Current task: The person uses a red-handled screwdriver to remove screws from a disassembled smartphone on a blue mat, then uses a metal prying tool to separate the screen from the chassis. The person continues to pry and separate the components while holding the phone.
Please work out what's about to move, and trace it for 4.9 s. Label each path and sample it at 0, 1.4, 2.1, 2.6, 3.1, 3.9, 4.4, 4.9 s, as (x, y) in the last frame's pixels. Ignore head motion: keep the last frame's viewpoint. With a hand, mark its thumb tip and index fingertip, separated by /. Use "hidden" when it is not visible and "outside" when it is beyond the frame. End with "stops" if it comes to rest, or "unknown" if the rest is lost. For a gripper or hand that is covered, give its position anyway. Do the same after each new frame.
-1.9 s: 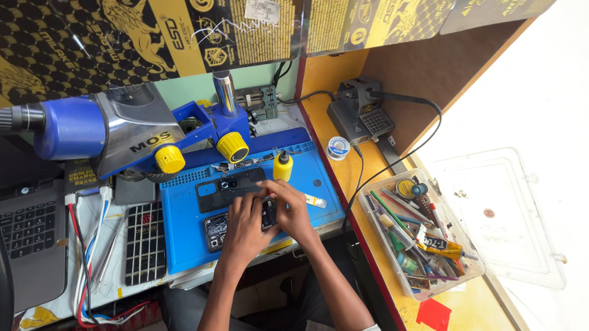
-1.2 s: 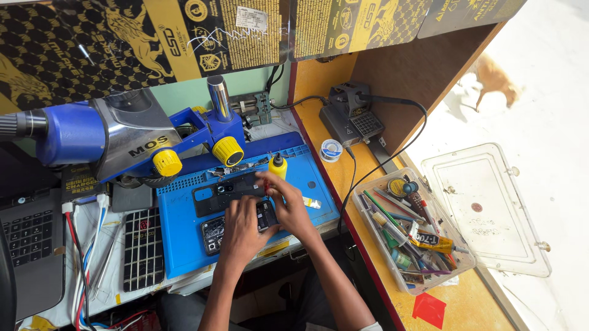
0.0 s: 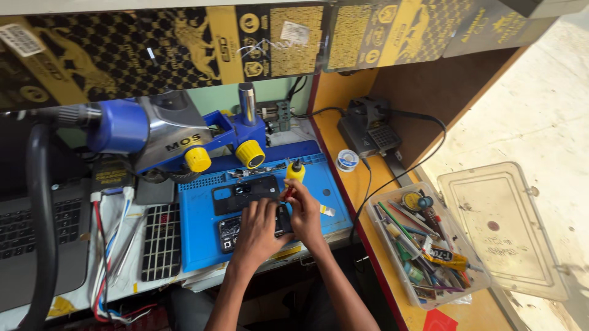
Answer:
red-handled screwdriver: (285, 195) (286, 194) (305, 187) (291, 196) (276, 202) (276, 200) (283, 198) (293, 201)
left hand: (292, 236)/(277, 203) (277, 217)/(269, 199) (276, 199)/(275, 197) (254, 196)/(253, 184) (260, 211)/(258, 199) (208, 233)/(200, 219) (232, 248)/(205, 217) (235, 250)/(206, 212)
right hand: (291, 199)/(286, 179) (284, 200)/(292, 177) (296, 190)/(317, 171) (286, 203)/(297, 180) (275, 207)/(271, 190) (279, 204)/(276, 187) (280, 204)/(288, 182) (289, 208)/(293, 188)

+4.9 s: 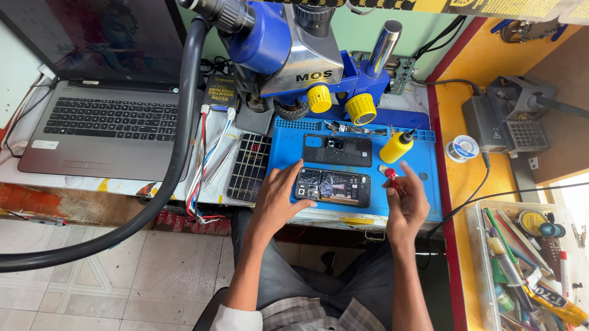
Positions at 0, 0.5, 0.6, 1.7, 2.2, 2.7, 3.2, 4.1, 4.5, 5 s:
red-handled screwdriver: (393, 179) (349, 200) (350, 195) (347, 155) (352, 167) (347, 180) (412, 196) (367, 173) (386, 180) (383, 186)
disassembled black smartphone: (332, 188) (328, 186) (325, 180) (330, 162) (330, 160) (335, 160) (340, 174) (342, 162) (326, 162) (325, 160)
left hand: (315, 206)/(299, 159) (316, 200)/(299, 158) (315, 190)/(298, 156) (249, 130)/(266, 106) (307, 157)/(292, 149) (359, 175)/(322, 152) (327, 200)/(334, 151) (325, 185)/(340, 141) (314, 184)/(328, 140) (321, 185)/(330, 146)
right hand: (385, 184)/(400, 165) (353, 203)/(346, 182) (360, 191)/(352, 178) (362, 162)/(352, 152) (348, 172)/(354, 171) (341, 195)/(342, 198) (412, 209)/(420, 181) (380, 182)/(392, 149) (384, 183)/(399, 149) (386, 195)/(387, 168)

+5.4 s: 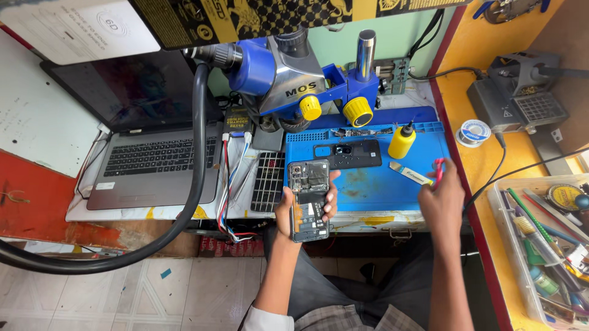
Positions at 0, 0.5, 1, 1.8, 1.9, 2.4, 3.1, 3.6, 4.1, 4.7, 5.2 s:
red-handled screwdriver: (438, 173) (424, 155) (436, 158) stops
disassembled black smartphone: (309, 200) (306, 206) (305, 205) (339, 175) (341, 171) (332, 161) (329, 159) stops
flat metal prying tool: (412, 175) (412, 175) (409, 179) (420, 203) (417, 205) (392, 191) (390, 191) stops
left hand: (280, 190)/(337, 173) (267, 187)/(329, 172) (261, 187)/(327, 168) (329, 170)/(319, 153) (334, 164)/(321, 146) (328, 150)/(317, 135) (320, 148)/(309, 134) stops
right hand: (433, 183)/(445, 156) (423, 168)/(422, 160) (417, 191)/(418, 179) (399, 208)/(407, 200) (395, 205)/(406, 201) (371, 187)/(385, 186) (368, 186)/(374, 178) stops

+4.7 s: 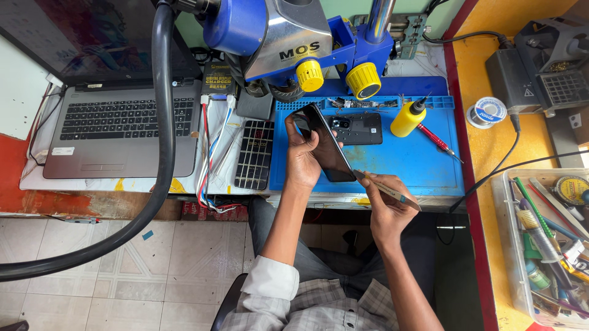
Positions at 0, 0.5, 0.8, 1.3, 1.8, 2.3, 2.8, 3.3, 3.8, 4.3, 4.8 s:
flat metal prying tool: (388, 190) (388, 192) (380, 192) (370, 201) (361, 200) (358, 199) (349, 191) (360, 169) (382, 154) (362, 198) (361, 203)
right hand: (367, 182)/(371, 176) (368, 178)/(372, 176) (365, 175)/(368, 174) (361, 173)/(361, 173) (353, 172)/(354, 170) (348, 167)/(348, 165) (342, 165)/(341, 157) (344, 160)/(343, 153) (353, 151)/(356, 144) (352, 179)/(350, 166) (355, 187)/(351, 173)

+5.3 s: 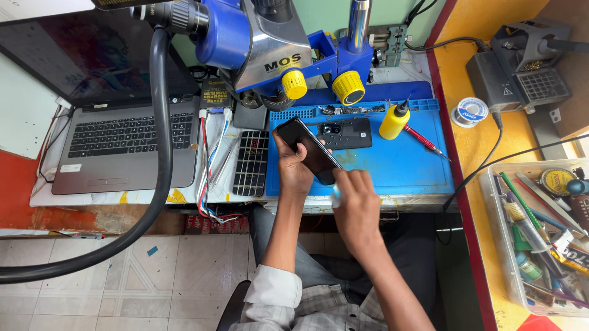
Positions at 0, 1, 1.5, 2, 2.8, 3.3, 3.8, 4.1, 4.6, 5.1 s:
disassembled black smartphone: (308, 151) (310, 148) (309, 146) (311, 144) (325, 152) (332, 152) (326, 153) (325, 155) (321, 156) (319, 160)
flat metal prying tool: (336, 193) (367, 184) (377, 183) (362, 186) (384, 164) (417, 175) (378, 148) (372, 149) (360, 151) (354, 141)
left hand: (300, 144)/(292, 128) (302, 141)/(290, 129) (298, 137)/(286, 127) (303, 135)/(290, 125) (319, 140)/(309, 126) (333, 137)/(318, 117) (324, 139)/(315, 119) (321, 140)/(311, 116) (327, 146)/(310, 122) (327, 146)/(310, 124)
right hand: (342, 189)/(336, 170) (349, 174)/(350, 166) (356, 174)/(357, 168) (353, 170)/(355, 162) (366, 179)/(407, 141) (398, 165)/(389, 159) (353, 145)/(355, 135) (347, 145)/(350, 136) (338, 140)/(341, 130) (332, 133)/(335, 123)

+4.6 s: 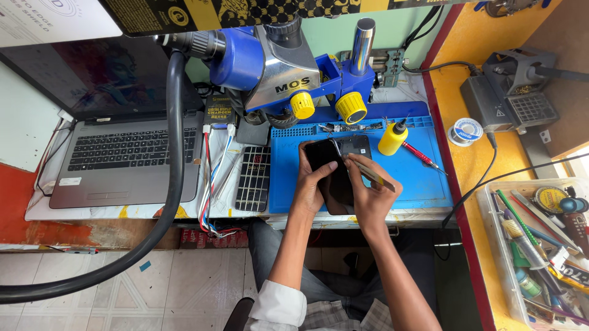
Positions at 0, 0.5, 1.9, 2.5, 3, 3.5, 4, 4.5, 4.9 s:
disassembled black smartphone: (330, 177) (328, 181) (325, 181) (320, 169) (308, 173) (304, 175) (307, 167) (316, 162) (326, 157)
flat metal prying tool: (371, 174) (365, 164) (385, 150) (379, 145) (354, 135) (323, 139) (364, 133) (367, 154) (382, 157)
left hand: (336, 167)/(319, 143) (336, 167)/(319, 146) (339, 171)/(330, 146) (334, 166)/(337, 139) (321, 166)/(323, 147) (317, 164)/(318, 147) (320, 167)/(328, 144) (334, 171)/(345, 138) (338, 176)/(326, 130)
right hand: (349, 163)/(352, 153) (342, 155)/(346, 146) (359, 147)/(360, 142) (360, 139)/(357, 136) (347, 137)/(348, 131) (333, 149)/(331, 138) (347, 138)/(348, 136) (353, 155)/(350, 149) (364, 156)/(354, 152)

